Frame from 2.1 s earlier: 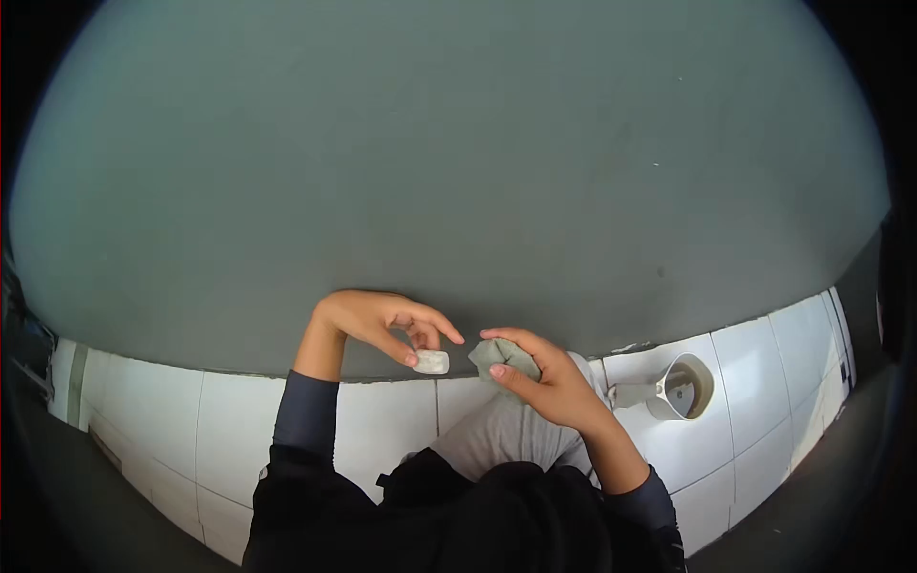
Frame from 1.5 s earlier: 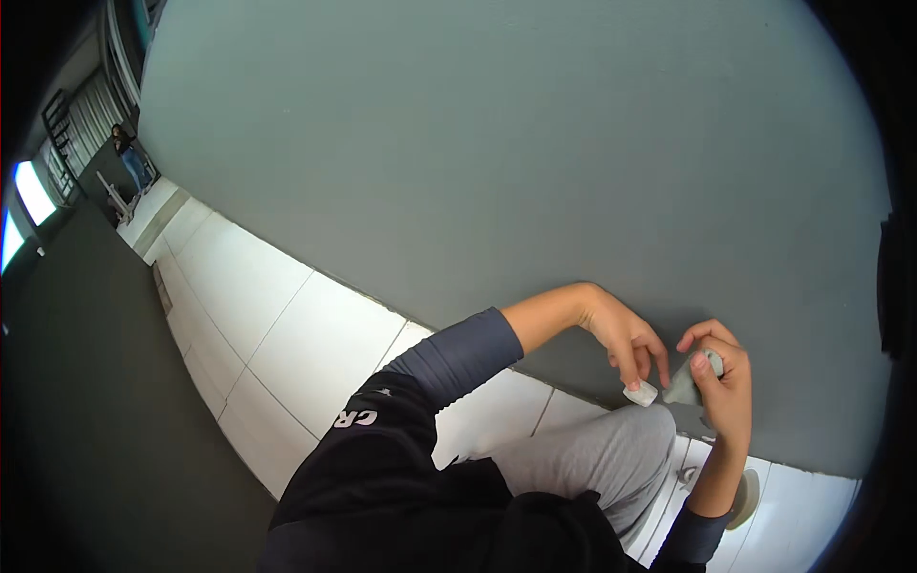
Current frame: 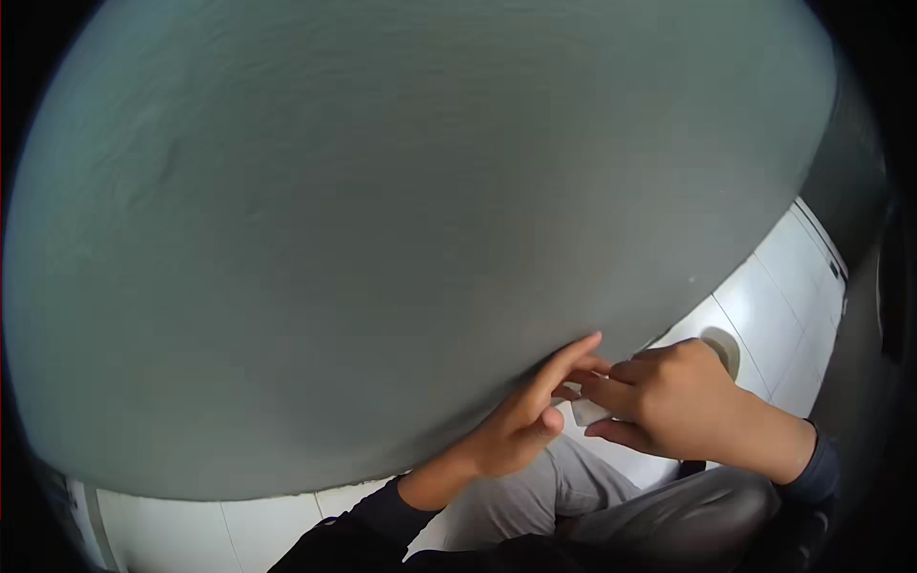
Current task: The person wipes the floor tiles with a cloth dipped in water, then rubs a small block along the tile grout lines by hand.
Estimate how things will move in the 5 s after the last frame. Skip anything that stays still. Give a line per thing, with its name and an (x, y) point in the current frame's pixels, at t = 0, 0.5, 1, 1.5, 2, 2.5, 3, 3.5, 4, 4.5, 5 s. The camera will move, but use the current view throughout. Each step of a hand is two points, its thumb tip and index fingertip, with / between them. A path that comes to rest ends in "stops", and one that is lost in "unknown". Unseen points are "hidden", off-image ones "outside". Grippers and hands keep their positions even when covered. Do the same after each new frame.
small white block: (589, 411) (688, 360) (709, 382) (805, 358) (804, 310) (801, 344) (849, 390) hidden (854, 429) (834, 416) (785, 423)
crumpled grey-green cloth: (562, 488) (709, 370) (767, 389) (826, 408) (822, 345) (818, 381) hidden hidden hidden (838, 456) (793, 454)
white water dipper with cloth-wrapped handle: (719, 351) (719, 351) (719, 351) (719, 351) (719, 351) (708, 325) (709, 327) (740, 415) (754, 437) (750, 416) (752, 413)
left hand: (560, 418)/(591, 331) (683, 336)/(693, 302) (667, 400)/(679, 374) (711, 395)/(708, 377) (690, 323)/(664, 328) (689, 351)/(662, 343) (687, 366)/(674, 352) (710, 438)/(697, 422) (727, 445)/(719, 429) (714, 415)/(722, 388) (709, 432)/(733, 393)
right hand: (603, 431)/(596, 394) (693, 376)/(702, 351) (710, 407)/(730, 378) (798, 381)/(810, 354) (798, 319)/(805, 313) (800, 359)/(806, 345) (844, 411)/(853, 391) unknown

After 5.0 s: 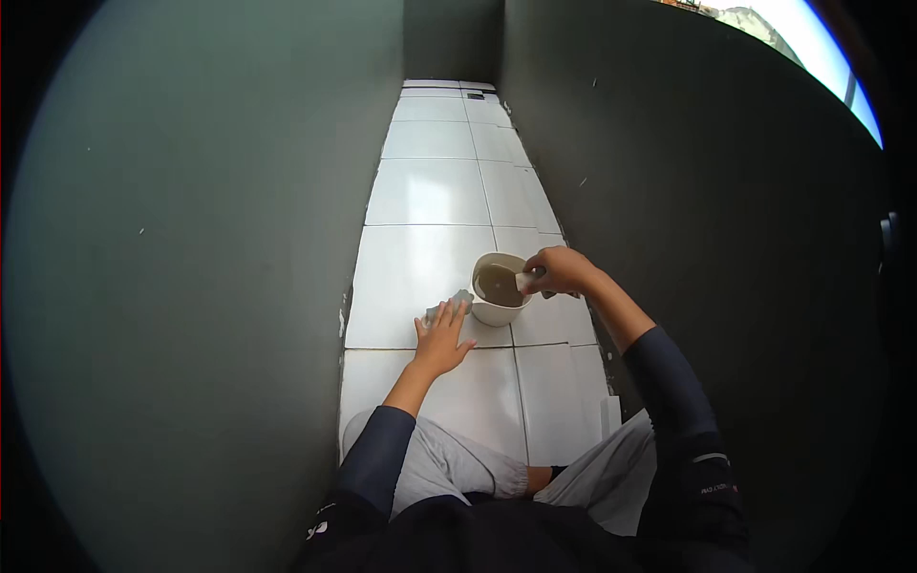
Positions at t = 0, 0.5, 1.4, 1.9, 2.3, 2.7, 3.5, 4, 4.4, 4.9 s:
small white block: (524, 281) (514, 282) (501, 283) (515, 275) (503, 346) (507, 356) (495, 347) (486, 349) (506, 345) (489, 348)
crumpled grey-green cloth: (556, 291) (548, 330) stops
left hand: (474, 344)/(461, 303) (484, 384)/(475, 371) (464, 350)/(460, 336) (464, 355)/(463, 350) (471, 370)/(469, 367) (463, 341)/(460, 326) (478, 395)/(466, 401) stops
right hand: (527, 294)/(528, 274) (535, 307)/(541, 302) (504, 290)/(495, 279) (508, 290)/(513, 268) (499, 352)/(504, 339) (500, 360)/(510, 350) (497, 354)/(501, 343) (491, 353)/(493, 342) (501, 353)/(504, 344) (492, 352)/(495, 343)

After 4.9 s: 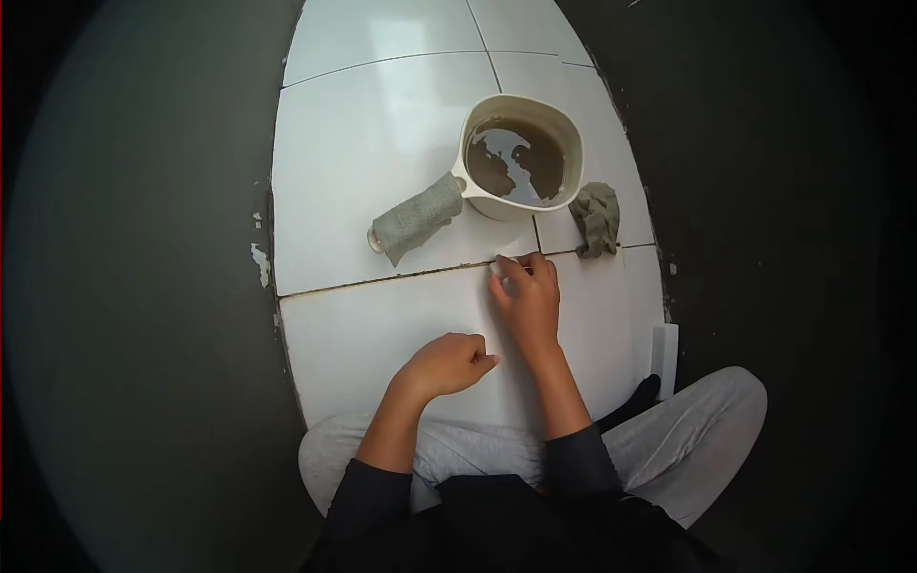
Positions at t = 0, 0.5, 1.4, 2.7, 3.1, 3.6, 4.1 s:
small white block: (499, 268) (492, 267) (494, 263) (502, 264) (486, 270) (522, 258) (481, 271)

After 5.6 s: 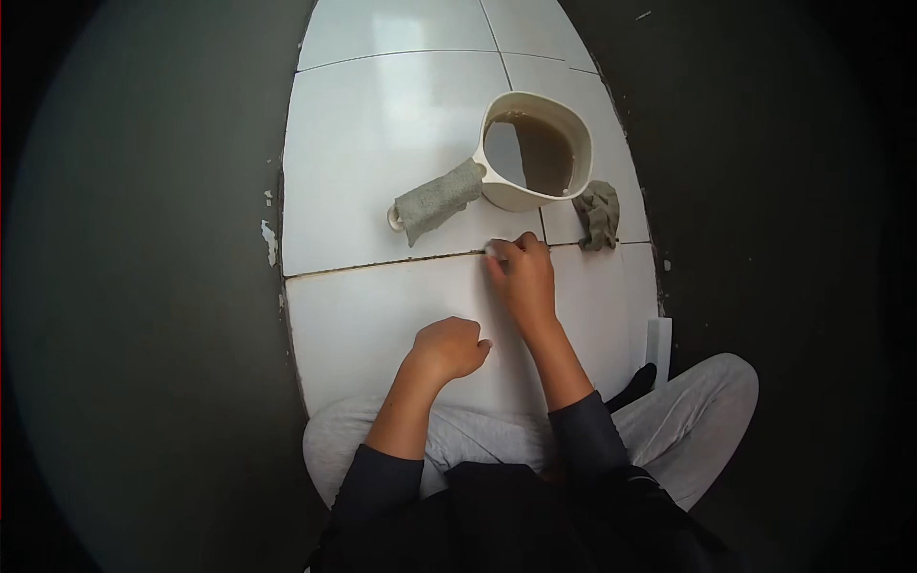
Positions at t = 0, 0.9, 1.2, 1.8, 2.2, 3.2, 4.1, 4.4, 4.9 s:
small white block: (493, 251) (512, 248) (472, 253) (512, 247) (525, 244) (511, 254) (428, 265) (465, 256) (419, 263)
right hand: (498, 260)/(503, 247) (501, 260)/(506, 245) (481, 263)/(484, 249) (500, 257)/(503, 244) (517, 254)/(523, 240) (509, 262)/(513, 249) (432, 275)/(438, 260) (459, 268)/(464, 253) (426, 272)/(429, 256)

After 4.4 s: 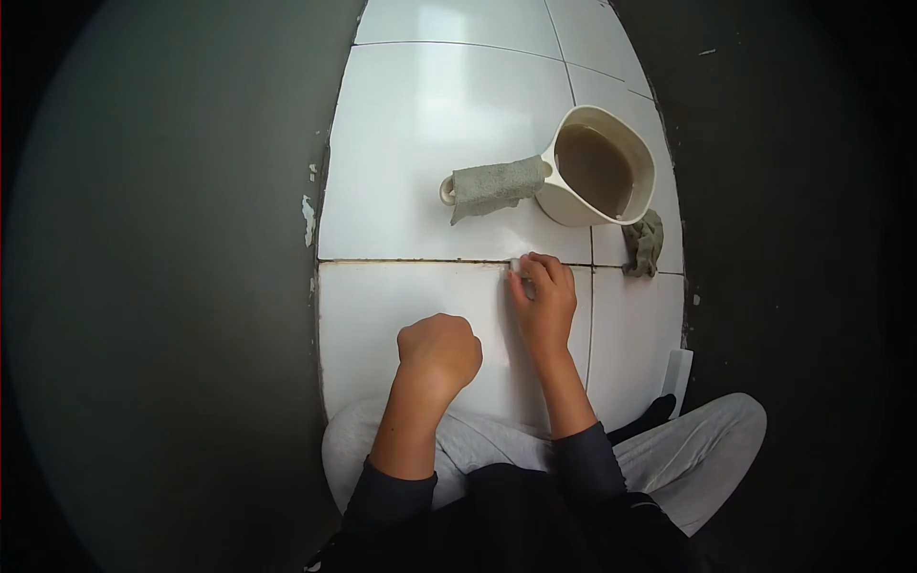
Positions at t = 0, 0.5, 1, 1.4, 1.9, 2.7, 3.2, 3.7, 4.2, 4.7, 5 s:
small white block: (517, 265) (470, 266) (528, 278) (527, 274) (523, 269) (524, 263) (499, 261) (472, 261) (473, 262) (485, 265) (488, 264)
right hand: (509, 277)/(517, 262) (476, 276)/(481, 260) (532, 285)/(537, 262) (523, 282)/(532, 265) (514, 277)/(525, 260) (514, 274)/(523, 256) (493, 273)/(501, 254) (475, 275)/(480, 255) (481, 274)/(486, 254) (494, 275)/(500, 256) (500, 275)/(507, 256)

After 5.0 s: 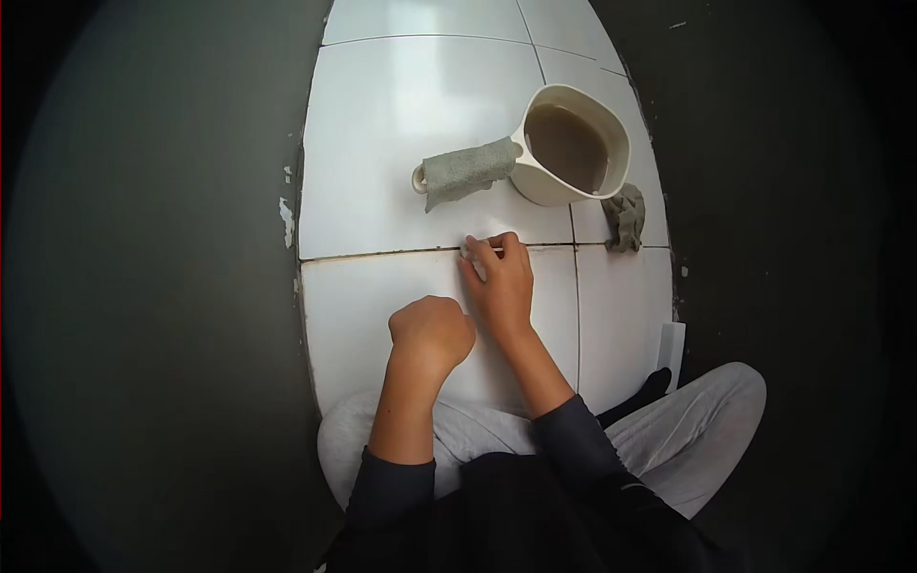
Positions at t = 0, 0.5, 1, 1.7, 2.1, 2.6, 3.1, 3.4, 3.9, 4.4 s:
small white block: (467, 249) (489, 248) (451, 248) (477, 259) (462, 252) (430, 253) (447, 253) (404, 254) (437, 251) (455, 251)
left hand: (457, 320)/(442, 336) (463, 322)/(447, 340) (438, 329)/(427, 350) (427, 331)/(418, 349) stops
right hand: (480, 259)/(486, 240) (492, 259)/(496, 239) (450, 261)/(454, 239) (469, 269)/(479, 250) (477, 264)/(463, 246) (446, 262)/(432, 246) (459, 262)/(443, 249) (431, 260)/(411, 248) (458, 258)/(439, 247) (469, 261)/(450, 248)

